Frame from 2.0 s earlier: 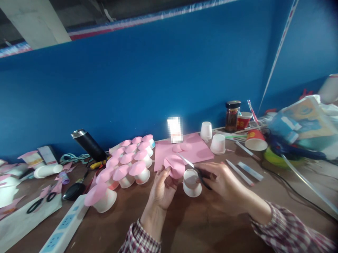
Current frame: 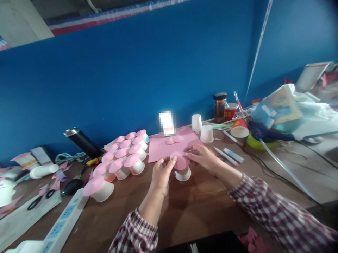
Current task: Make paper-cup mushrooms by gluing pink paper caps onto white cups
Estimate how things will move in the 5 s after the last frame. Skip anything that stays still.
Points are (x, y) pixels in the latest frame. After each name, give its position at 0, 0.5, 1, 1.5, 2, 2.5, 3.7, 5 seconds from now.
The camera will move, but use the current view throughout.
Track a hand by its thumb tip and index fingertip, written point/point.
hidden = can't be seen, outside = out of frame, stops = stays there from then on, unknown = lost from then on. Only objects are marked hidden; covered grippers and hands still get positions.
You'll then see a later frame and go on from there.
left hand: (177, 156)/(174, 158) (180, 158)/(175, 161) (182, 159)/(178, 160) (180, 160)/(178, 161) (176, 161)/(178, 163) stops
right hand: (183, 154)/(183, 153) (182, 156)/(184, 156) (183, 157)/(186, 158) (182, 163)/(183, 158) (182, 164)/(184, 156) (183, 162)/(183, 157) (183, 164)/(181, 159) (182, 164)/(183, 162)

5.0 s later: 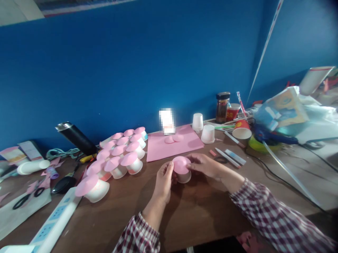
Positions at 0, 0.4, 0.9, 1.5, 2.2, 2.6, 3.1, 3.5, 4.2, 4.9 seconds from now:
pink paper cap: (181, 165) (181, 165) (181, 160) (178, 163) (132, 177) (122, 178) (110, 180) stops
white paper cup: (183, 177) (183, 177) (180, 172) (178, 175) (138, 187) (129, 187) (118, 188) stops
white paper cup: (208, 134) (208, 134) (208, 134) (208, 134) (208, 134) (208, 134) (208, 134) (208, 134) (208, 133) (215, 129)
left hand: (175, 161)/(177, 165) (173, 161)/(175, 170) (181, 173)/(166, 157) (182, 177)/(171, 159) (141, 187)/(124, 181) unknown
right hand: (184, 165)/(184, 163) (185, 178)/(181, 164) (183, 171)/(182, 158) (182, 174)/(180, 161) (183, 173)/(181, 162) (183, 173)/(181, 164) (183, 174)/(180, 165) (182, 173)/(180, 164) (208, 134)/(212, 123) (218, 125)/(218, 122)

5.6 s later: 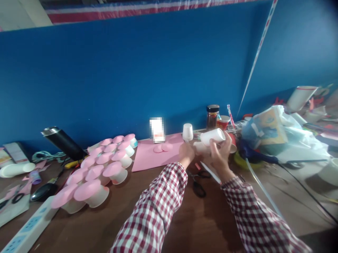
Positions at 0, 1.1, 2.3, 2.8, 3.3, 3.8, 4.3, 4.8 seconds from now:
white paper cup: (212, 137) hidden (152, 172) (150, 170) (150, 173) (150, 176) (151, 170) (157, 170)
white paper cup: (201, 148) hidden (193, 145) stops
white marker with pink end: (211, 172) (211, 172) (211, 172) (204, 168) (162, 172) (160, 195) (166, 186) (174, 176)
left hand: (197, 147)/(196, 150) (184, 170)/(176, 152) (145, 171)/(149, 165) (140, 168)/(147, 164) unknown

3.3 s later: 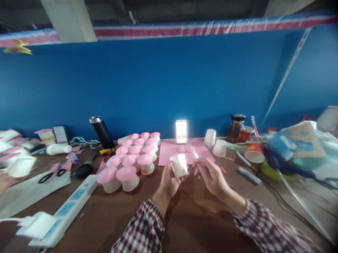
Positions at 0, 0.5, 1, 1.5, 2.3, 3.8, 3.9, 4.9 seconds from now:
white paper cup: (181, 167) (181, 169) (182, 164) (189, 165) (184, 165) (183, 167) stops
white marker with pink end: (201, 164) (197, 185) (204, 177) (210, 170) (211, 173) (210, 173) (209, 175) (210, 173)
right hand: (200, 165)/(194, 162) (191, 181)/(191, 177) (196, 173)/(196, 170) (202, 166)/(202, 161) (202, 170)/(199, 165) (201, 171)/(198, 171) (200, 172)/(197, 173) (202, 169)/(200, 174)

